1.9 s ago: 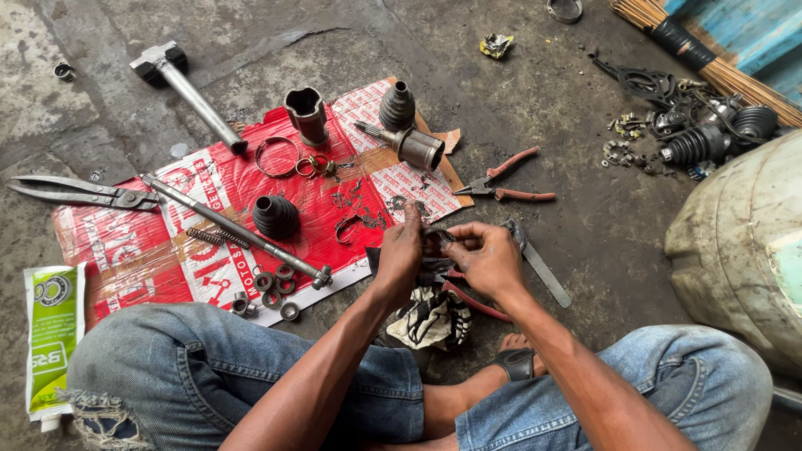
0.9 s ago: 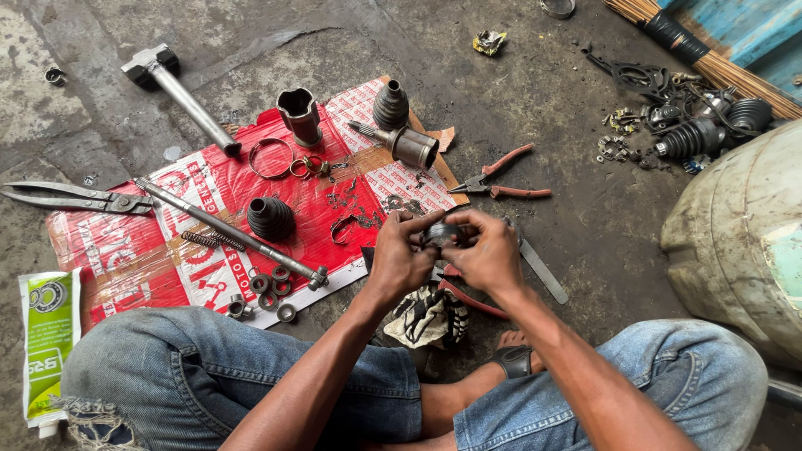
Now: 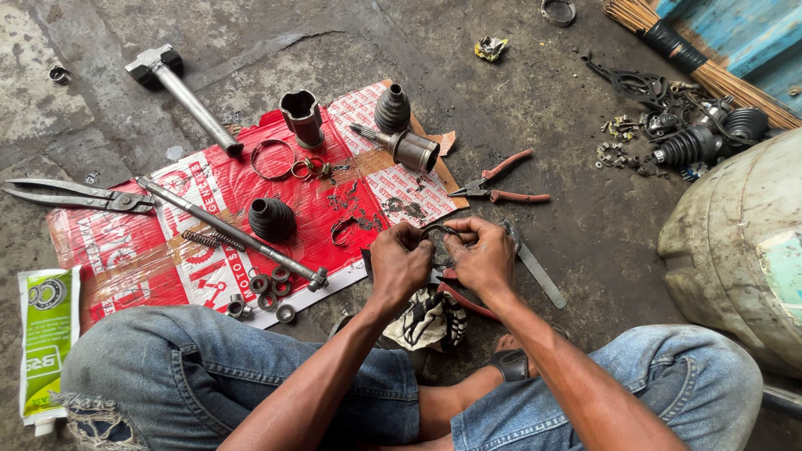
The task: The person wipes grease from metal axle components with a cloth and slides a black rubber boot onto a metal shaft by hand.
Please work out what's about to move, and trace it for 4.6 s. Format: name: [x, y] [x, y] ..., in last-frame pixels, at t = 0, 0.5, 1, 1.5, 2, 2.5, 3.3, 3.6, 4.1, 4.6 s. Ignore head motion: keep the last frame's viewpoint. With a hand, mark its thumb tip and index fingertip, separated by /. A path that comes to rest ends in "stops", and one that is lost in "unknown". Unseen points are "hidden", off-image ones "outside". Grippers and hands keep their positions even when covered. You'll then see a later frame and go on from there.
black rubber ring: [439, 236] [447, 239] [456, 233] [455, 231] [447, 229] [442, 240] [430, 248] [458, 250] [461, 254] [446, 265]
black ribbed rubber boot: [271, 218] [271, 218] [273, 216] [307, 192] [393, 219] [415, 239] [409, 246] [410, 232] [366, 212] [249, 178]
left hand: [426, 243]/[423, 242] [424, 232]/[407, 208] [288, 232]/[249, 210] [314, 193]/[307, 184] [372, 212]/[392, 203] [408, 239]/[419, 213] [407, 241]/[422, 219] [402, 242]/[411, 206] [389, 222]/[379, 187] [280, 184]/[235, 173]
right hand: [446, 238]/[448, 225] [436, 269]/[435, 211] [450, 264]/[446, 214] [450, 265]/[445, 210] [442, 265]/[446, 204] [438, 271]/[434, 220] [424, 290]/[424, 220] [428, 283]/[436, 202] [426, 274]/[432, 214] [430, 281]/[428, 248]

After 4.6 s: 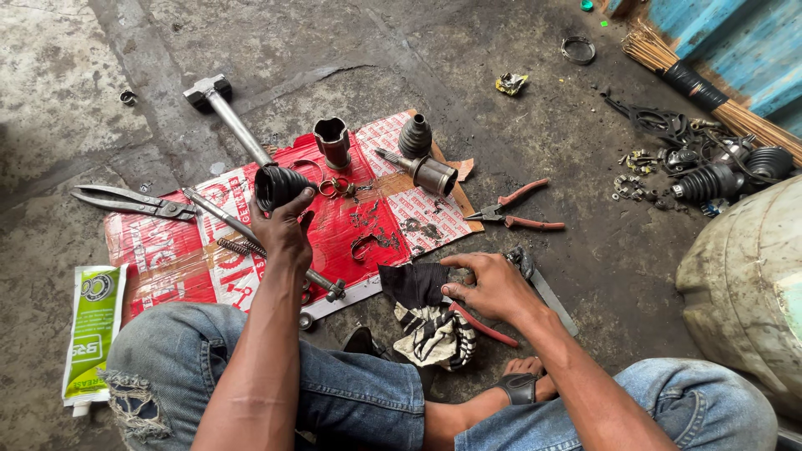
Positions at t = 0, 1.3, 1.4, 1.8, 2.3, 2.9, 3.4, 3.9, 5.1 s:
black rubber ring: [461, 278] [464, 274] [466, 272] [467, 271] [469, 270] [471, 268] [480, 264] hidden [448, 255]
greasy grey-black ribbed rubber boot: [415, 138] [415, 138] [415, 138] [425, 122] [423, 140] [435, 265] [449, 265] [451, 248] [434, 254]
left hand: [309, 194]/[269, 182] [298, 172]/[284, 151] [357, 175]/[352, 155] [445, 138]/[409, 105] [393, 133]/[402, 129] [426, 251]/[453, 262] [425, 233]/[439, 275] [425, 287]/[446, 230] [445, 280]/[443, 227]
right hand: [445, 293]/[444, 261] [447, 287]/[448, 259] [447, 285]/[448, 258] [446, 275]/[443, 257] [446, 277]/[441, 260] [440, 300]/[441, 237] [447, 297]/[446, 236] [444, 283]/[466, 227] [431, 283]/[433, 269]

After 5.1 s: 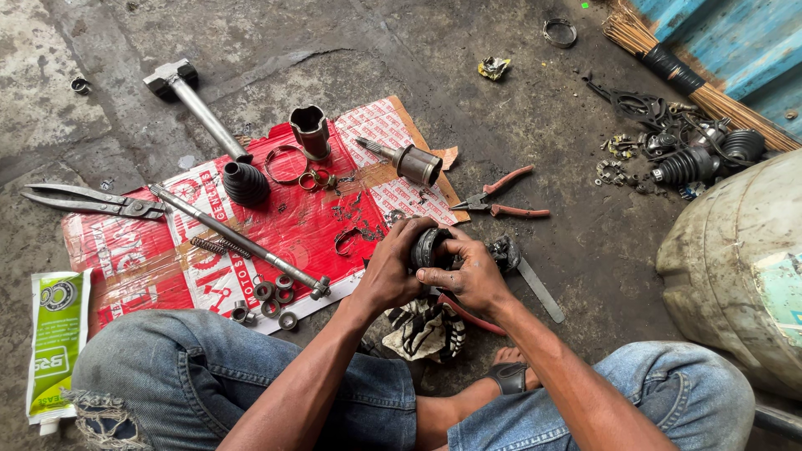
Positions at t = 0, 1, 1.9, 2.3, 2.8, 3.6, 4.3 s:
black rubber ring: [437, 249] [437, 246] [524, 217] [563, 218] [565, 235] stops
greasy grey-black ribbed rubber boot: [422, 248] [421, 245] [412, 234] [404, 228] [406, 233] [411, 239] [414, 240]
dark grease-soaked rag: [503, 253] [503, 253] [503, 253] [503, 253] [503, 253] [469, 250] [476, 232]
left hand: [435, 274]/[431, 221] [430, 267]/[428, 225] [416, 260]/[413, 211] [419, 262]/[409, 213] [417, 267]/[408, 215] [419, 266]/[410, 219] [420, 268]/[413, 221]
right hand: [420, 278]/[422, 263] [426, 271]/[418, 259] [505, 244]/[511, 232] [573, 241]/[571, 222] [572, 251]/[569, 226] [492, 247]/[501, 259] [491, 248]/[501, 252]

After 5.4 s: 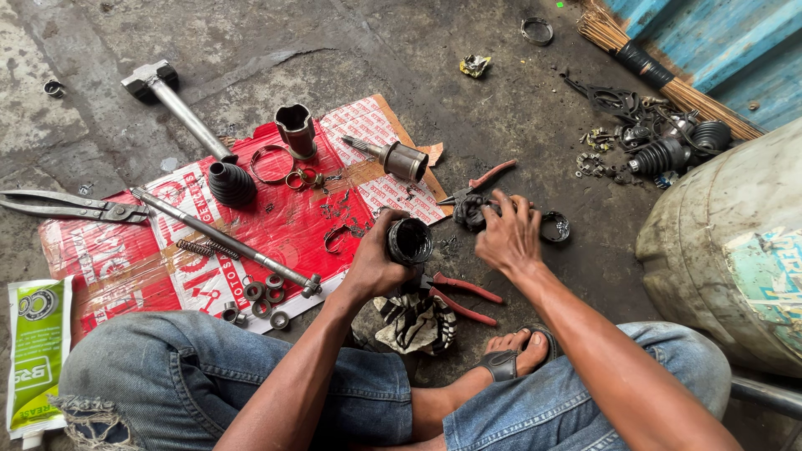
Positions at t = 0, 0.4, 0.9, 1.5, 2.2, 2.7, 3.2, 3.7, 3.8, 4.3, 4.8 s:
greasy grey-black ribbed rubber boot: [409, 241] [412, 242] [411, 242] [409, 242] [412, 245] [415, 252] [411, 239] [405, 230] [403, 228] [396, 221] [377, 211]
dark grease-soaked rag: [471, 213] [466, 228] [457, 246] [465, 239] [470, 240] stops
left hand: [416, 266]/[410, 220] [421, 267]/[411, 220] [415, 270]/[410, 220] [416, 265]/[410, 217] [417, 266]/[410, 218] [417, 280]/[412, 246] [406, 263]/[412, 214] [395, 229]/[405, 193] [402, 237]/[402, 198] [404, 238]/[380, 186] [391, 231]/[359, 190]
right hand: [489, 229]/[488, 210] [472, 238]/[476, 235] [452, 255]/[476, 247] [471, 246]/[487, 237] [478, 241]/[443, 232] [463, 237]/[422, 234] [451, 267]/[429, 247] [414, 295]/[404, 254] [417, 296]/[391, 253] [426, 279]/[404, 233] [482, 258]/[492, 222]

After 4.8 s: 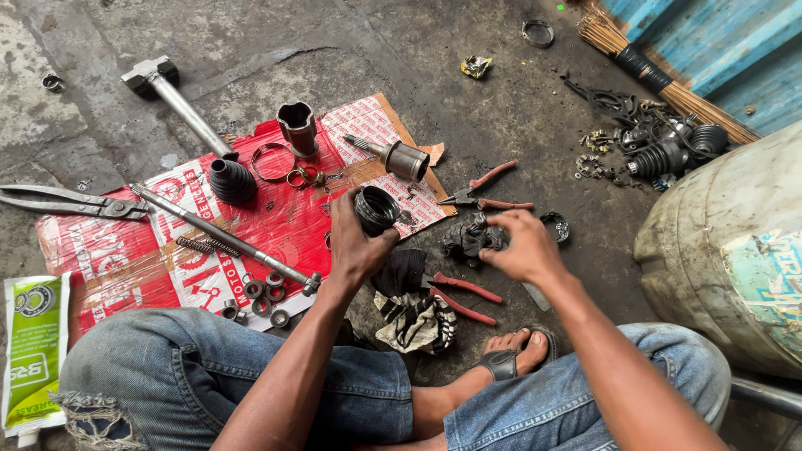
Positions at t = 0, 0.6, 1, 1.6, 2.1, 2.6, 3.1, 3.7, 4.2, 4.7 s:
greasy grey-black ribbed rubber boot: [376, 210] [383, 219] [396, 229] [415, 250] [411, 247] [413, 234] [368, 206] [372, 209] [378, 214] [391, 223]
left hand: [390, 230]/[358, 189] [397, 237]/[365, 186] [422, 258]/[392, 207] [420, 275]/[416, 233] [415, 269]/[415, 229] [411, 228]/[409, 199] [380, 229]/[346, 176] [382, 232]/[354, 183] [396, 233]/[371, 196] [411, 247]/[384, 197]
right hand: [481, 257]/[491, 221] [466, 252]/[475, 249] [460, 254]/[478, 231] [457, 238]/[419, 246] [446, 258]/[425, 255] [419, 308]/[391, 255] [459, 259]/[454, 214] [477, 253]/[470, 231] [472, 263]/[478, 256] [462, 263]/[476, 236]

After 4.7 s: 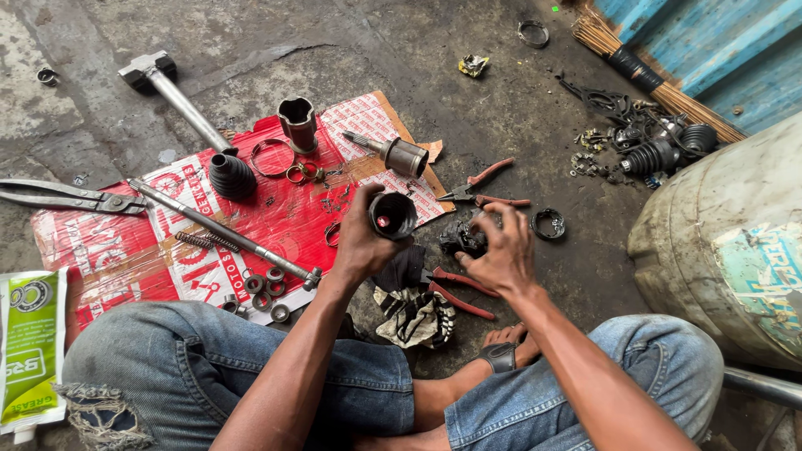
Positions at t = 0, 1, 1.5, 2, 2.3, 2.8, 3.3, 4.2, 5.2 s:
greasy grey-black ribbed rubber boot: [392, 215] [409, 228] [420, 229] [408, 208] [403, 185] [398, 192] [416, 181] [345, 200] [351, 211]
dark grease-soaked rag: [461, 238] [476, 233] [484, 231] [484, 231] [484, 231] [484, 231] [484, 231] [484, 231] [466, 235]
left hand: [412, 239]/[385, 190] [418, 249]/[417, 211] [407, 239]/[419, 195] [411, 213]/[431, 171] [398, 216]/[418, 171] [376, 138]/[391, 152] [410, 154]/[400, 156] [314, 184]/[327, 166] [323, 189]/[343, 185]
right hand: [462, 256]/[475, 229] [433, 215]/[422, 215] [411, 267]/[415, 215] [403, 255]/[378, 213] [413, 242]/[393, 193] [439, 204]/[412, 193] [391, 239]/[389, 206] [508, 251]/[509, 194] [479, 252]/[483, 244]

